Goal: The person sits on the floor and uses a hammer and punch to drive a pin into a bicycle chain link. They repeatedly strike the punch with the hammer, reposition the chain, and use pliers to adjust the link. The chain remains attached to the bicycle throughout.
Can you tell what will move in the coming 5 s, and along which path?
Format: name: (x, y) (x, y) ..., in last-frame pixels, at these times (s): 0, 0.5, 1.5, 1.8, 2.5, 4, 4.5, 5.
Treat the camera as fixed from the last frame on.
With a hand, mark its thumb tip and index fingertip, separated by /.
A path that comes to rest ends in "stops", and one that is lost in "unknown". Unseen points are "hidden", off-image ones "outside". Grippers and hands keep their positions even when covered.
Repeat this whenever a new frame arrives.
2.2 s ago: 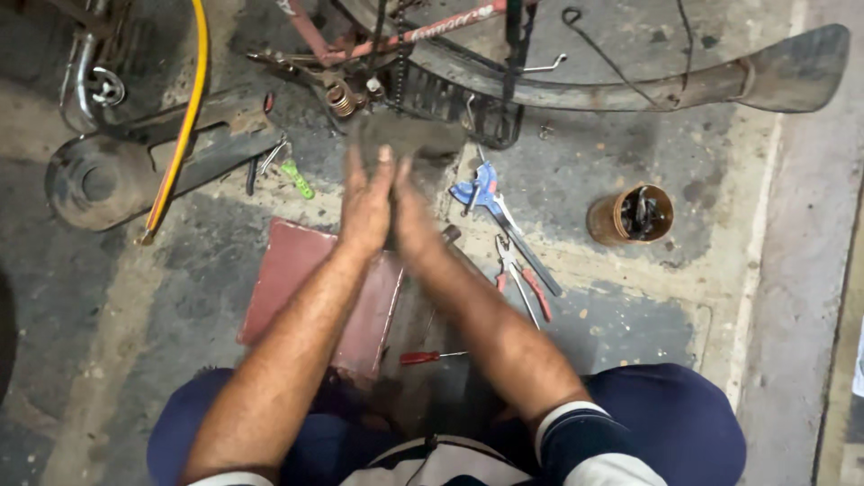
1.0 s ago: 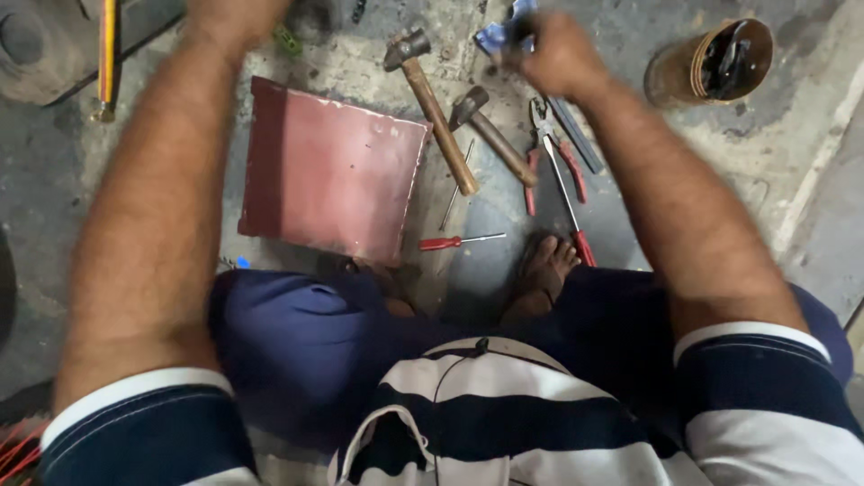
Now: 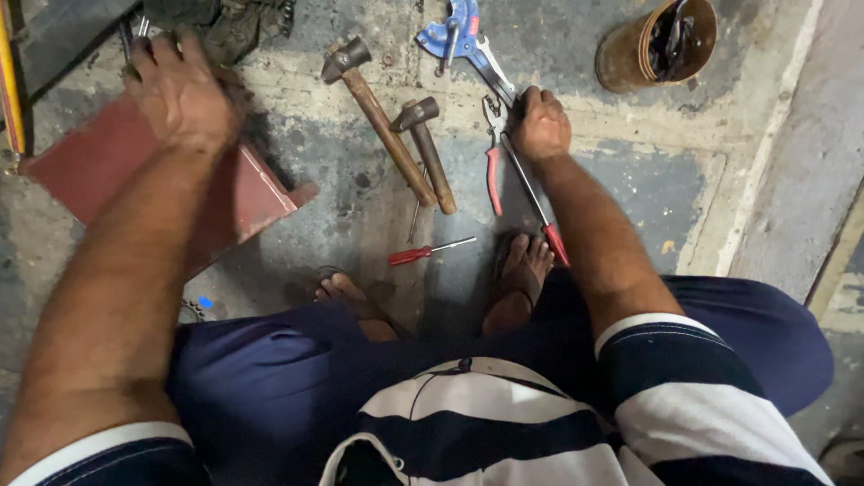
red metal stool: (165, 182) (163, 169) (155, 153) (145, 149) (93, 147) stops
red-handled pliers: (499, 146) (499, 146) (499, 146) (499, 146) (499, 146) (544, 131) (494, 120) (480, 119)
small metal clamp with screw: hidden hidden hidden hidden (520, 79) outside (486, 29) (467, 18)
left hand: (232, 77)/(182, 29) (267, 85)/(236, 46) (312, 157)/(288, 121) (318, 161)/(297, 127) (498, 72)/(497, 74) (456, 0)/outside (459, 13)/(458, 2) (458, 15)/(450, 20)
right hand: (508, 105)/(521, 92) (480, 101)/(479, 91) outside (540, 50)/(553, 10) (519, 88)/(539, 57) (533, 194)/(538, 142) (479, 169)/(499, 137) (452, 194)/(469, 165)

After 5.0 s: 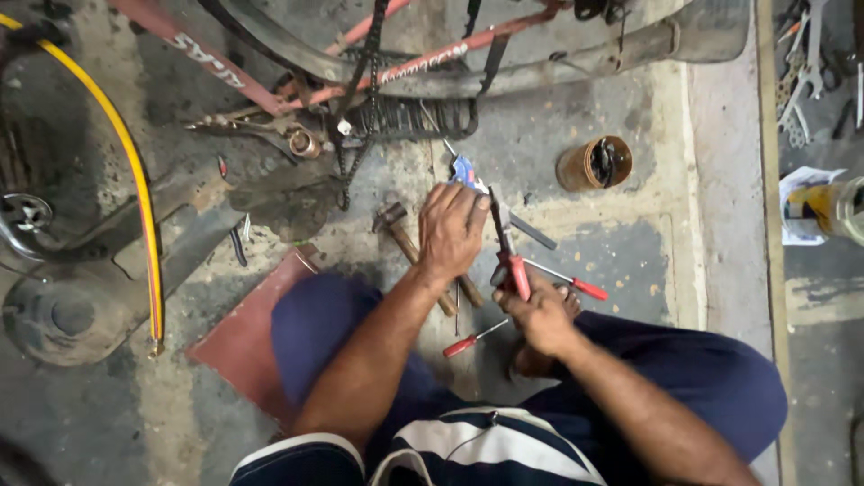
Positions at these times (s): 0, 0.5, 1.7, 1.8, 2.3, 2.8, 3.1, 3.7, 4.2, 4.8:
red-handled pliers: (505, 246) (500, 245) (573, 239) (573, 245) (574, 232) (564, 223) (582, 228) (545, 244) (530, 260) (527, 227)
short red screwdriver: (473, 339) (473, 339) (497, 326) (486, 331) (486, 338) (486, 340) (466, 188) (453, 158) (449, 164) (500, 215)
small metal clamp with screw: (486, 193) (484, 195) (576, 176) (584, 174) (586, 174) (573, 161) (592, 164) (535, 178) (510, 203) (518, 179)
left hand: (487, 200)/(481, 202) (475, 209)/(471, 200) (491, 349)/(488, 346) (480, 367)/(478, 364) (473, 360)/(472, 352) (481, 340)/(483, 328) (452, 206)/(452, 181) (429, 171)/(434, 142) (409, 169)/(436, 140) (496, 229)/(492, 217)
right hand: (497, 297)/(502, 274) (496, 295)/(492, 266) (558, 274)/(560, 261) (556, 276)/(558, 264) (558, 267)/(556, 260) (557, 258)/(550, 247) (584, 262)/(568, 244) (562, 279)/(544, 270) (560, 296)/(530, 278) (513, 282)/(520, 241)

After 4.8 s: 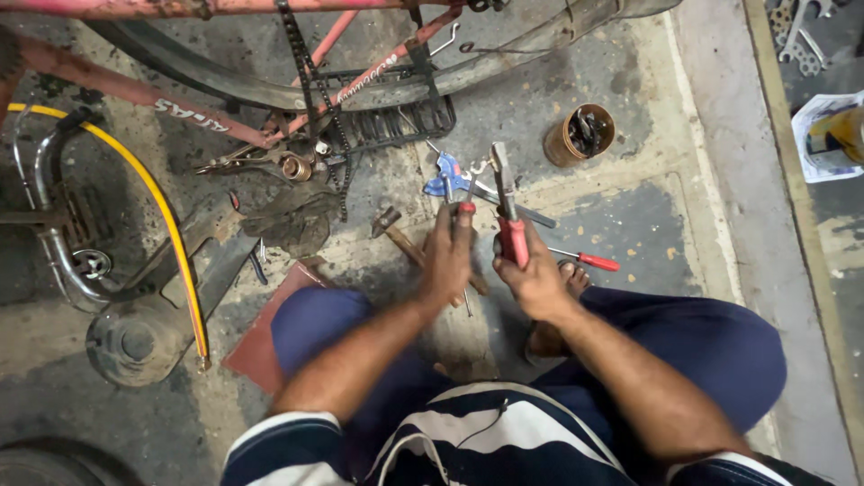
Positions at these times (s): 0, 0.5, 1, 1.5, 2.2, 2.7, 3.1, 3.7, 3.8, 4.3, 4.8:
red-handled pliers: (508, 209) (492, 232) (507, 213) (474, 270) (467, 261) (469, 263) (489, 231) (460, 274) (461, 271) (499, 212) (485, 236)
short red screwdriver: (467, 203) (456, 221) (467, 217) (391, 200) (389, 207) (425, 220) (441, 226) (438, 196) (389, 177) (482, 223) (442, 247)
small metal clamp with screw: (485, 165) (465, 177) (479, 167) (434, 234) (432, 236) (451, 205) (465, 181) (431, 232) (426, 240) (473, 178) (452, 188)
left hand: (469, 216)/(468, 205) (463, 243)/(460, 215) (460, 242)/(435, 207) (370, 160)/(351, 128) (365, 162)/(333, 150) (432, 233)/(416, 204) (430, 250)/(409, 226) (421, 215)/(440, 190) (388, 191)/(397, 169) (486, 306)/(446, 230) (441, 257)/(416, 214)
right hand: (495, 264)/(499, 224) (497, 271)/(498, 211) (505, 266)/(505, 212) (488, 308)/(474, 249) (485, 305)/(468, 250) (483, 296)/(468, 241) (496, 287)/(483, 235) (478, 314)/(459, 256) (481, 313)/(464, 256) (506, 266)/(502, 227) (495, 293)/(480, 240)

